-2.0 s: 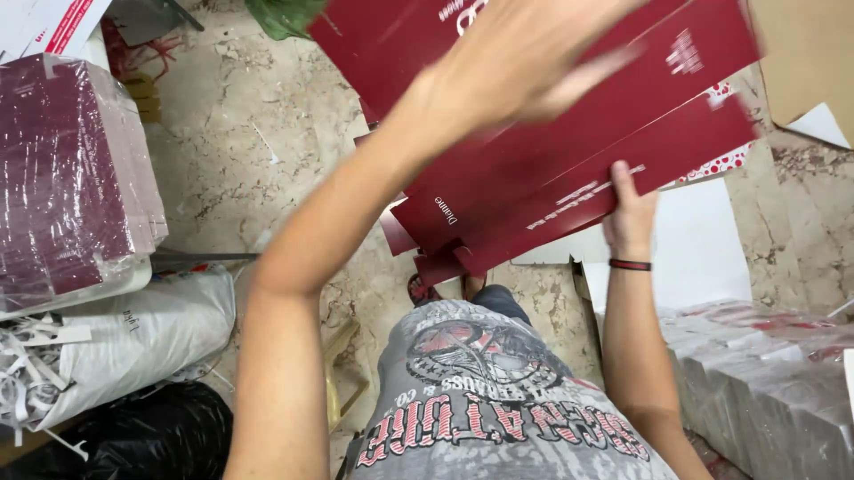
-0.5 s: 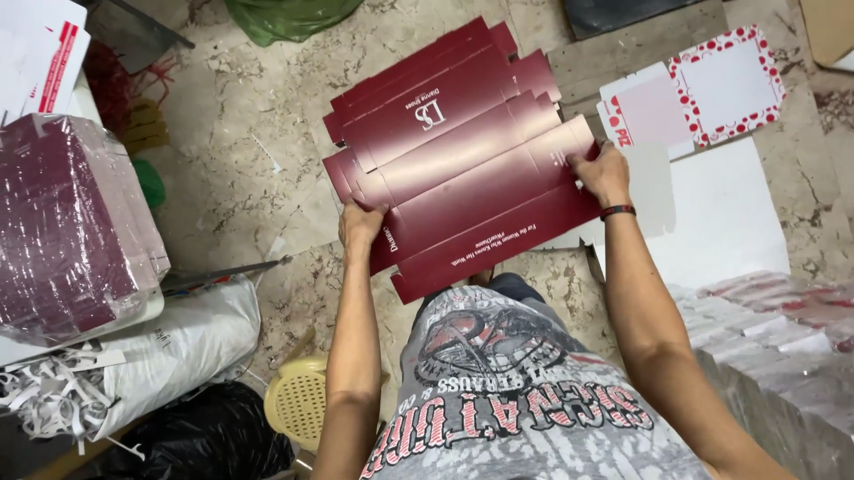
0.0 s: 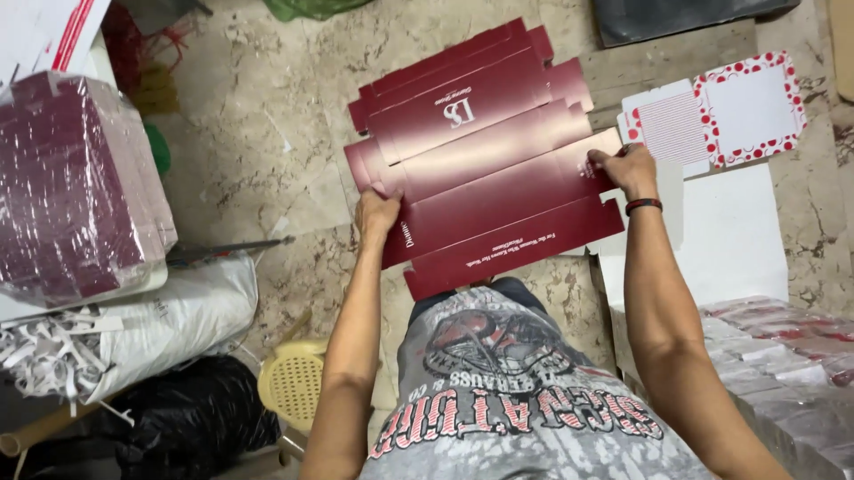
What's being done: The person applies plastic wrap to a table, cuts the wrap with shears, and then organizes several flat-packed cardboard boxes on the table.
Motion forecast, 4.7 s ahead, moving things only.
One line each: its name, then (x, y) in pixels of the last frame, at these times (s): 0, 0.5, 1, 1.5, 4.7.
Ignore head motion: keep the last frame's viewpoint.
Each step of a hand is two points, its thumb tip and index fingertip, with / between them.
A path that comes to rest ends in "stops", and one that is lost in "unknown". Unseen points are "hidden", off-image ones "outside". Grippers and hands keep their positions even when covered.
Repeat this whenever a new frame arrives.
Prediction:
stack of maroon and white flat box blanks: (478, 163) (478, 166) (480, 167) (498, 158) (485, 219)
left hand: (401, 193)/(378, 192) (399, 193)/(377, 193) (392, 188)/(378, 182) (381, 174)/(363, 154) (269, 279)/(254, 273)
right hand: (592, 154)/(612, 163) (581, 143)/(602, 152) (597, 168)/(598, 172) (647, 155)/(652, 158) (500, 179)/(563, 158)

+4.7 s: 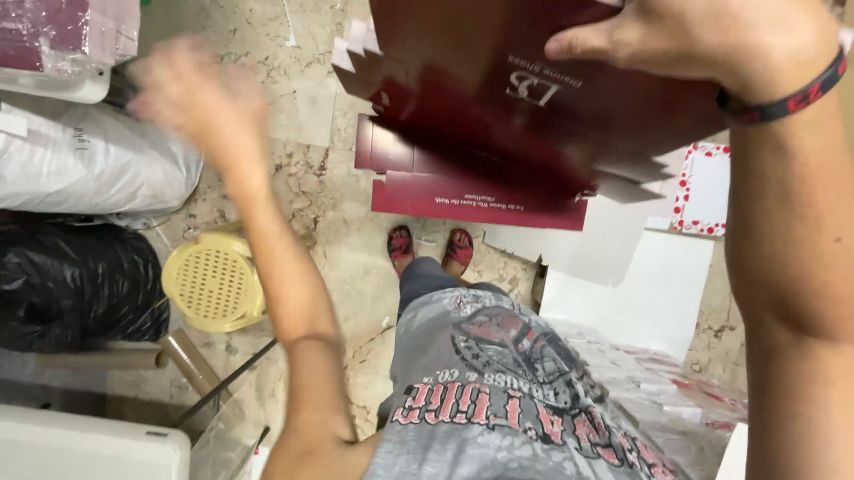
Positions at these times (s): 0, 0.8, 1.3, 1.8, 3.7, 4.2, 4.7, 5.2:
stack of maroon and white flat box blanks: (514, 93) (532, 50) (503, 83) (487, 106) (467, 36) (564, 48) (568, 91) (528, 96)
left hand: (242, 89)/(228, 71) (526, 5)/outside (514, 9)/outside (510, 73)/(583, 3) outside outside (558, 23)/outside (483, 153)/(377, 90)
right hand: (554, 40)/(618, 53) (729, 94)/(827, 118) (551, 171)/(569, 174) (592, 179)/(620, 167) (664, 237)/(680, 260) (520, 199)/(526, 185) (652, 139)/(678, 100) (630, 163)/(635, 139)

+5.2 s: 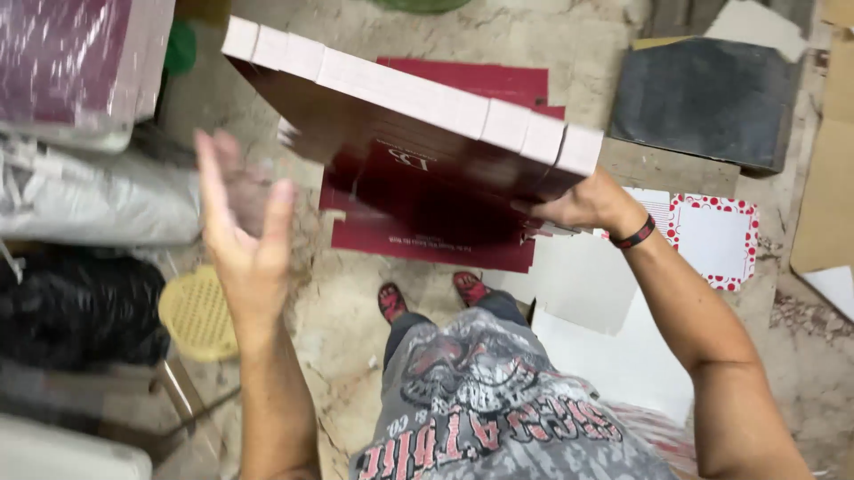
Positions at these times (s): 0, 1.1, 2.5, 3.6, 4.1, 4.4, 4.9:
stack of maroon and white flat box blanks: (420, 147) (405, 281) (430, 162) (415, 176) (461, 149) (458, 145) (456, 125)
left hand: (283, 184)/(195, 136) (388, 381)/(379, 373) (282, 260)/(249, 240) (275, 277)/(268, 267) (328, 204)/(312, 196) (340, 219)/(317, 197) (340, 232)/(324, 221)
right hand: (513, 205)/(520, 185) (437, 248)/(444, 225) (564, 147)/(579, 103) (593, 128)/(588, 127) (622, 127)/(623, 94) (604, 131)/(600, 99) (639, 115)/(634, 96)

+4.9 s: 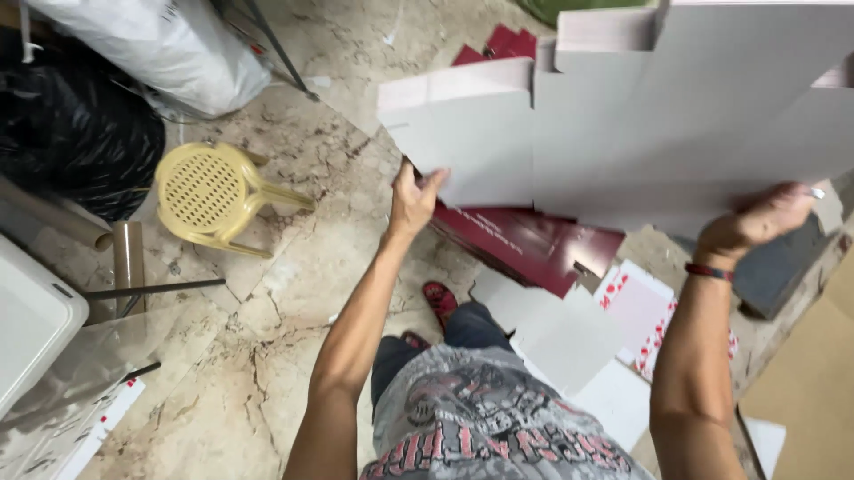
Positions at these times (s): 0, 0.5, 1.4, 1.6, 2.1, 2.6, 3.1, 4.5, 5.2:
stack of maroon and white flat box blanks: (621, 127) (273, 180) outside outside outside outside outside outside outside
left hand: (443, 172)/(429, 154) (140, 329)/(127, 304) outside outside outside outside outside outside outside
right hand: (794, 201)/(796, 182) (452, 99)/(470, 134) outside outside outside outside outside outside outside

